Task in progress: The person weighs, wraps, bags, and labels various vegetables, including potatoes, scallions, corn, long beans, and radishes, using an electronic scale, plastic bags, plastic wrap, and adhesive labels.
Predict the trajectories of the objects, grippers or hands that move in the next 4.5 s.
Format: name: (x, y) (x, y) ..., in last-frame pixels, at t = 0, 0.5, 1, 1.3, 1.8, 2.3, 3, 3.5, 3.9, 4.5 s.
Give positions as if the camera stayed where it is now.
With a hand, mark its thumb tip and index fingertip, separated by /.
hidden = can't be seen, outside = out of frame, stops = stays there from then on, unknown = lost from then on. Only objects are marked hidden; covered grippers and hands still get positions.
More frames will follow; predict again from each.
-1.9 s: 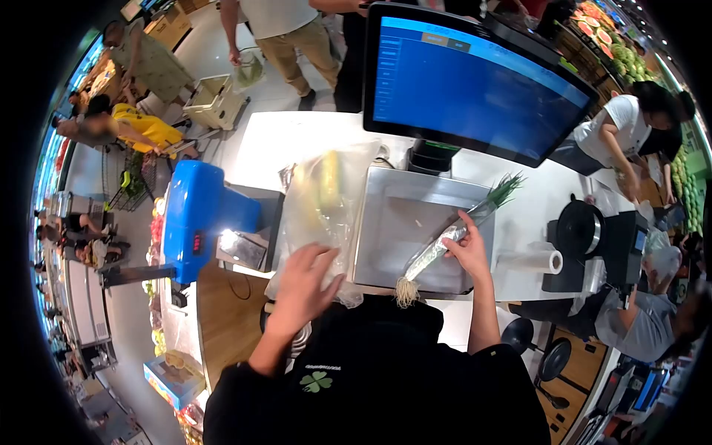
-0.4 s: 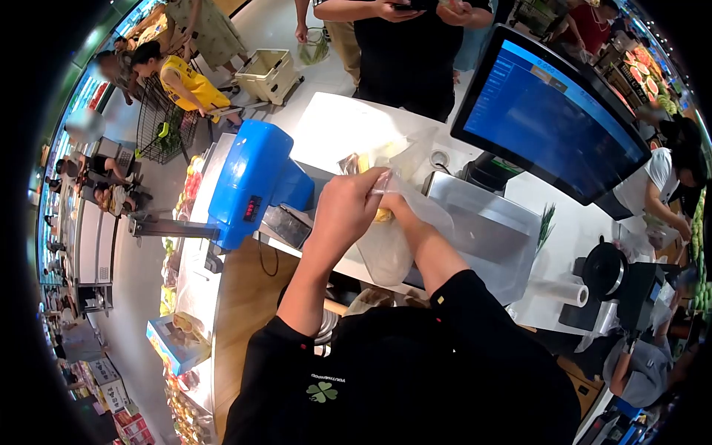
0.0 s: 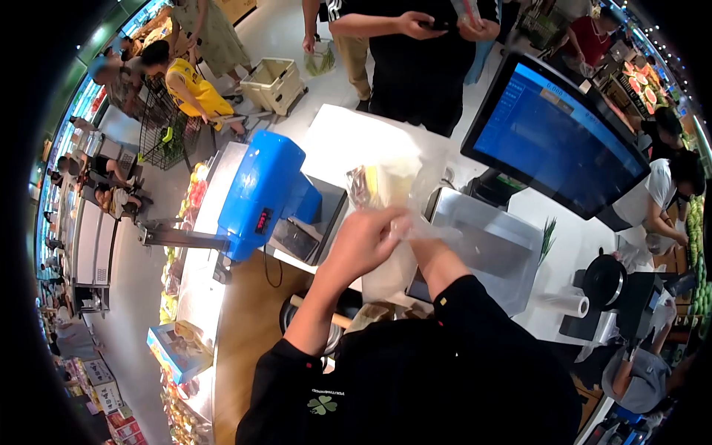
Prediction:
crumpled clear plastic bag with groceries: (392, 222) (398, 212) (419, 225) (459, 230) (456, 221) (456, 221) (456, 221) (456, 221) (456, 221) (418, 223)
yellow wrapped corn cob: (378, 187) (428, 282) (502, 280) (477, 265) (485, 277) stops
pale green wrapped corn cob: (398, 185) (437, 267) (527, 265) (512, 248) (509, 256) stops
left hand: (404, 227)/(404, 207) (365, 216)/(362, 202) (395, 277)/(396, 274) (421, 281)/(426, 275) (488, 277)/(504, 251) (547, 172)/(567, 140) (504, 263)/(518, 247) (450, 271)/(455, 262) (440, 279)/(444, 271) (394, 242)/(394, 240)
right hand: (375, 196)/(375, 188) (439, 289)/(425, 267) (502, 305)/(518, 275) (483, 285)/(505, 263) (527, 289)/(534, 277) (527, 309)/(525, 305) (542, 267)/(548, 258) (548, 191)/(577, 169) (532, 219)/(543, 201) (415, 294)/(405, 277)

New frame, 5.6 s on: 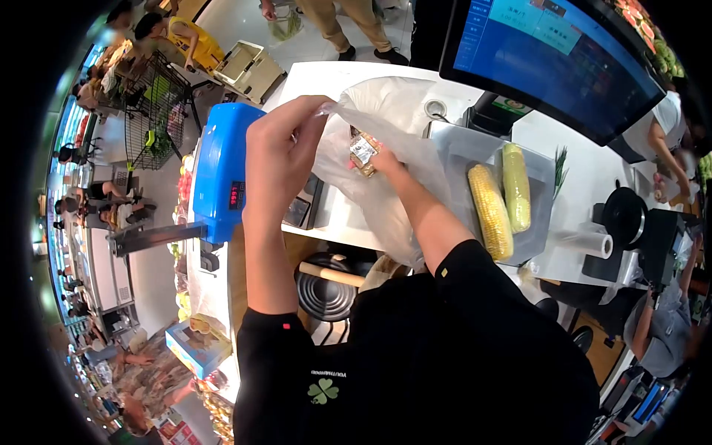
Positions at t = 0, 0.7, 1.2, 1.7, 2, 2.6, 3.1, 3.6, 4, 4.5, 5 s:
crumpled clear plastic bag with groceries: (378, 167) (399, 172) (384, 180) (380, 233) (385, 239) (383, 222) (377, 225) stops
small labeled food packet: (363, 152) (358, 139) (377, 170) (377, 170) (377, 170) (377, 170) (377, 170) (377, 170) (377, 170) (377, 170) hidden
roll of clear plastic bags: (583, 243) (583, 243) (583, 243) (583, 243) (583, 243) (583, 243) (583, 243) (583, 243) (586, 243) (601, 314) (581, 303)
fresh clear plastic bag: hidden hidden hidden hidden hidden hidden hidden hidden hidden (610, 301) (576, 309)
left hand: (320, 114)/(328, 101) (368, 100)/(384, 87) (328, 131)/(339, 118) (354, 311)/(359, 306) (367, 318)/(359, 306) (357, 294)/(359, 283) (325, 290)/(324, 264) (427, 336)/(423, 341) (533, 305)/(530, 301) (610, 287)/(601, 290) (588, 282)/(586, 277)
right hand: (357, 146)/(357, 138) (335, 167)/(331, 148) (360, 240)/(350, 220) (508, 246)/(514, 234) (491, 243)/(505, 213) (493, 243)/(506, 211) (481, 243)/(503, 212) (558, 245)/(579, 231) (599, 240)/(616, 239) (632, 309)/(642, 274) (605, 294)/(584, 275)

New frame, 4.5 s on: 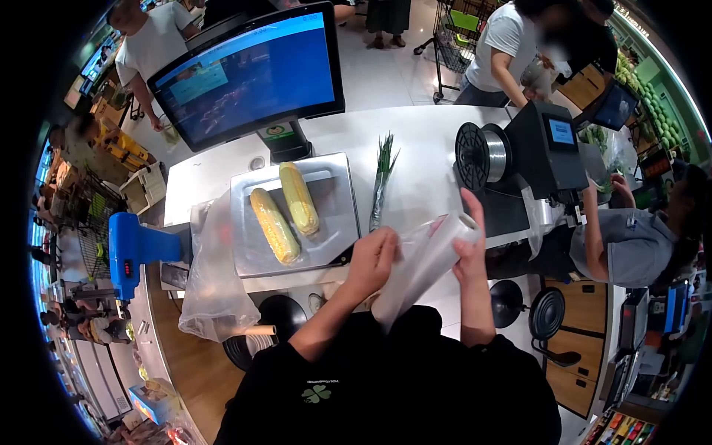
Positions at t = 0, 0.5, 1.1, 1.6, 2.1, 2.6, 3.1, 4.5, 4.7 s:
roll of clear plastic bags: (428, 270) (413, 271) (429, 279) (468, 293) (434, 204) (431, 200) stops
fresh clear plastic bag: (406, 250) (316, 275) (358, 310) (349, 311) (295, 299) (237, 265) (214, 287) (348, 355) (352, 350)
left hand: (396, 235)/(394, 244) (206, 236)/(222, 235) (395, 270)/(393, 251) (320, 266)/(313, 285) (266, 279)/(276, 296) (163, 275)/(183, 264) (159, 314)/(166, 300) (332, 371)/(338, 360) (329, 365)/(335, 357)
right hand: (444, 243)/(456, 193) (430, 246)/(394, 239) (441, 285)/(407, 248) (510, 280)/(488, 249) (430, 194)/(445, 181) (434, 204)/(453, 190) (276, 313)/(271, 312) (347, 358)/(343, 360) (345, 355)/(338, 356)

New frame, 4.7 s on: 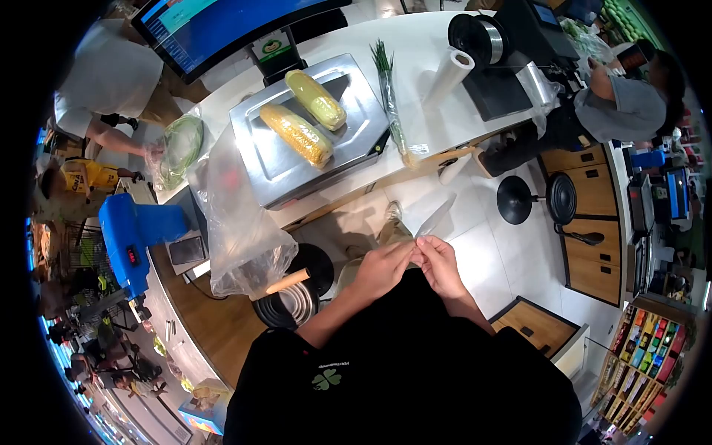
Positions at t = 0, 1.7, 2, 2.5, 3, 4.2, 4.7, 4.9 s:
yellow wrapped corn cob: (296, 135) (296, 135) (296, 135) (296, 135) (296, 135) (328, 144) (399, 206) (360, 210)
pale green wrapped corn cob: (316, 100) (316, 100) (316, 100) (316, 100) (316, 100) (353, 127) (415, 207) (368, 200)
fresh clear plastic bag: (428, 226) (481, 236) (431, 237) (407, 229) (368, 258) (325, 225) (310, 225) (310, 227)
left hand: (409, 253)/(414, 240) (443, 254)/(443, 249) (400, 230)/(398, 228) (375, 236)/(362, 238) (364, 261)/(357, 273) (291, 226)/(301, 240) (379, 214)/(368, 225) (388, 226)/(377, 238)
right hand: (421, 236)/(414, 242) (493, 288)/(493, 286) (469, 237)/(465, 237) (436, 206)/(441, 222) (373, 228)/(376, 225) (342, 118)/(317, 125) (374, 203)/(368, 209) (347, 188)/(340, 204)

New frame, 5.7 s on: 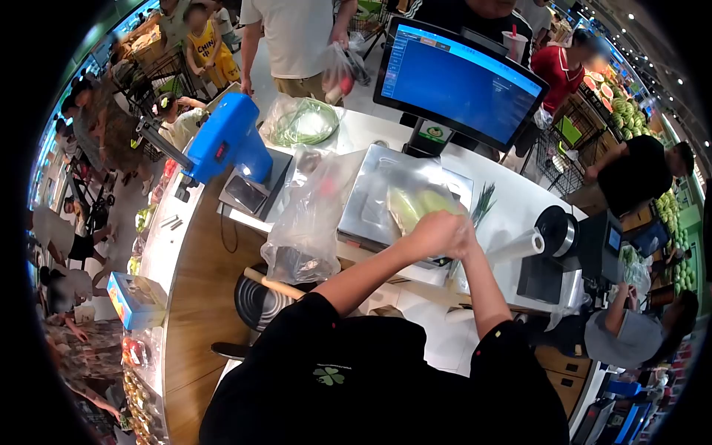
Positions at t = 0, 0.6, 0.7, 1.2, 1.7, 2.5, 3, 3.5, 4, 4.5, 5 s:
yellow wrapped corn cob: (404, 211) (404, 198) (402, 194) (414, 210) (396, 231) (396, 201) (422, 228) (407, 208) (408, 220) (412, 205) (402, 212)
pale green wrapped corn cob: (436, 206) (428, 204) (425, 197) (434, 210) (410, 232) (430, 202) (442, 218) (430, 201) (429, 216) (426, 188) (414, 199)
fresh clear plastic bag: (423, 206) (414, 200) (411, 197) (428, 200) (411, 222) (418, 205) (448, 233) (425, 205) (427, 210) (433, 197) (420, 205)
left hand: (460, 235)/(452, 227) (420, 253)/(419, 249) (417, 240)/(414, 240) (412, 156)/(408, 173) (422, 178)/(414, 196) (400, 244)/(424, 222) (426, 254)/(457, 230) (435, 239)/(447, 221) (437, 199)/(434, 194) (443, 230)/(451, 208) (453, 229)/(457, 202)
right hand: (459, 201)/(429, 208) (442, 211)/(421, 206) (436, 203)/(417, 199) (449, 194)/(460, 188) (422, 253)/(431, 250) (427, 246)/(429, 230) (478, 260)/(491, 242) (441, 226)/(442, 225) (442, 202)/(441, 207) (449, 204)/(446, 209) (457, 209)/(454, 210)

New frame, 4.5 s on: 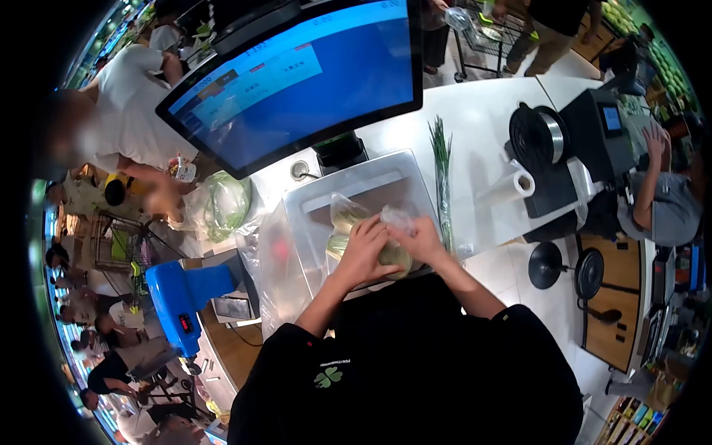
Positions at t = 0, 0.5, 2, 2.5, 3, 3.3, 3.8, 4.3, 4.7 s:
yellow wrapped corn cob: (356, 251) (354, 254) (338, 250) (340, 255) (365, 259) (368, 257) (369, 254) (360, 252) (356, 254)
fresh clear plastic bag: (369, 236) (366, 239) (346, 244) (346, 245) (360, 246) (370, 246) (367, 244) (359, 242) (356, 242)
white adhesive price label: hidden hidden hidden hidden hidden hidden hidden (426, 246) (393, 235)
left hand: (401, 265)/(396, 233) (414, 250)/(400, 217) (376, 270)/(363, 252) (376, 271)/(365, 247) (380, 265)/(372, 241) (381, 265)/(381, 241) (380, 262)/(380, 236) stops
right hand: (390, 233)/(393, 235) (409, 208)/(408, 207) (356, 246)/(366, 247) (365, 247)/(363, 246) (367, 224)/(373, 219) (446, 221)/(443, 219) (435, 261)/(437, 260) (419, 250)/(424, 244) (384, 241)/(397, 231)

